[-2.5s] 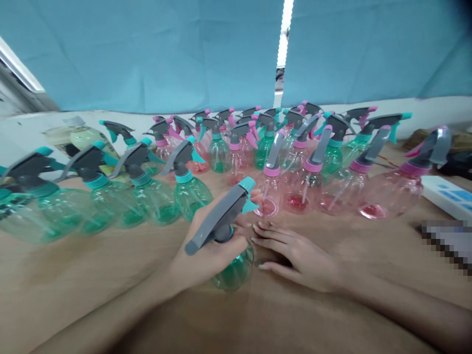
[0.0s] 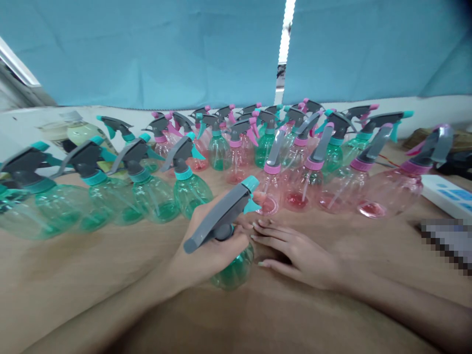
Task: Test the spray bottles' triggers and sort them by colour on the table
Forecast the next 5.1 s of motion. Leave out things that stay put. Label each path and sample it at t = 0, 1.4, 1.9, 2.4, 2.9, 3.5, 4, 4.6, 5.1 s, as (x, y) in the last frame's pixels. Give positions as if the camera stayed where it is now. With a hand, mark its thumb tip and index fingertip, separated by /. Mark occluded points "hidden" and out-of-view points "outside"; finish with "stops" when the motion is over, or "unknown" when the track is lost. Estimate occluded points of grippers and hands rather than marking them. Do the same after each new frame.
left hand: (242, 227)/(248, 214) (243, 226)/(237, 222) (243, 224)/(239, 220) (240, 225)/(241, 224) (244, 219)/(243, 212) (244, 220)/(240, 213) (243, 217)/(239, 213) (245, 219)/(241, 210) (242, 223)/(235, 228)

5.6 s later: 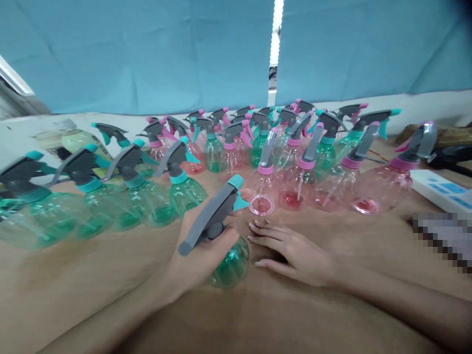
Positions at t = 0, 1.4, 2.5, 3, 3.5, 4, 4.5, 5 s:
green spray bottle: (224, 242) (225, 242) (233, 239) (237, 233) (235, 227) (227, 190) (223, 183) (222, 179)
left hand: (233, 226)/(240, 215) (233, 223)/(241, 211) (239, 220)/(241, 219) (251, 210)/(252, 201) (214, 243)/(212, 212) (226, 313)/(227, 259) (253, 313)/(253, 254) (283, 310)/(280, 251)

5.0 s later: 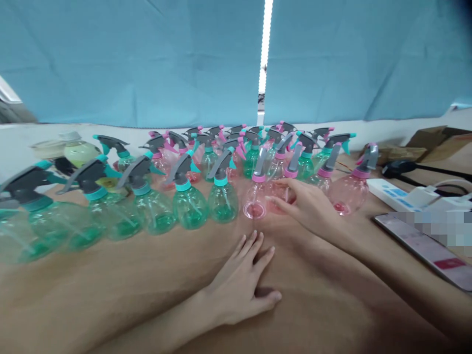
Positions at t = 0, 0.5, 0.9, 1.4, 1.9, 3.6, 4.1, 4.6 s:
pink spray bottle: (257, 186) (258, 185) (261, 193) (264, 238) (263, 242) (268, 232) stops
left hand: (279, 301)/(274, 250) (282, 297)/(279, 251) (253, 239)/(258, 241) (276, 221)/(263, 193) (271, 225)/(268, 198) (269, 221)/(273, 203) (270, 224)/(272, 222) (268, 226)/(272, 219)
right hand: (273, 198)/(274, 185) (247, 201)/(262, 170) (254, 209)/(262, 186) (249, 275)/(258, 236) (246, 291)/(254, 230) (280, 266)/(268, 230) stops

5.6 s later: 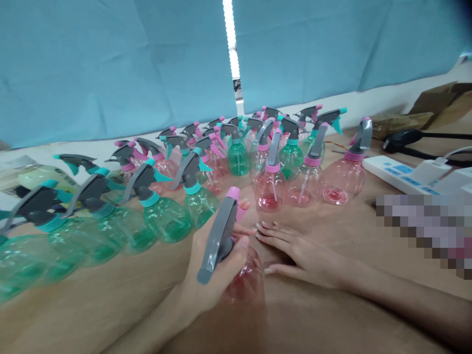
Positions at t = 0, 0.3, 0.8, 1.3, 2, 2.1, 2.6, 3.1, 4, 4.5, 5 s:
left hand: (244, 238)/(250, 227) (244, 238)/(251, 228) (244, 237)/(251, 228) (244, 237)/(246, 223) (246, 239)/(249, 245) (246, 239)/(249, 245) (247, 238)/(247, 243) (246, 239)/(247, 243) (246, 238)/(248, 225) (245, 239)/(249, 244) unknown

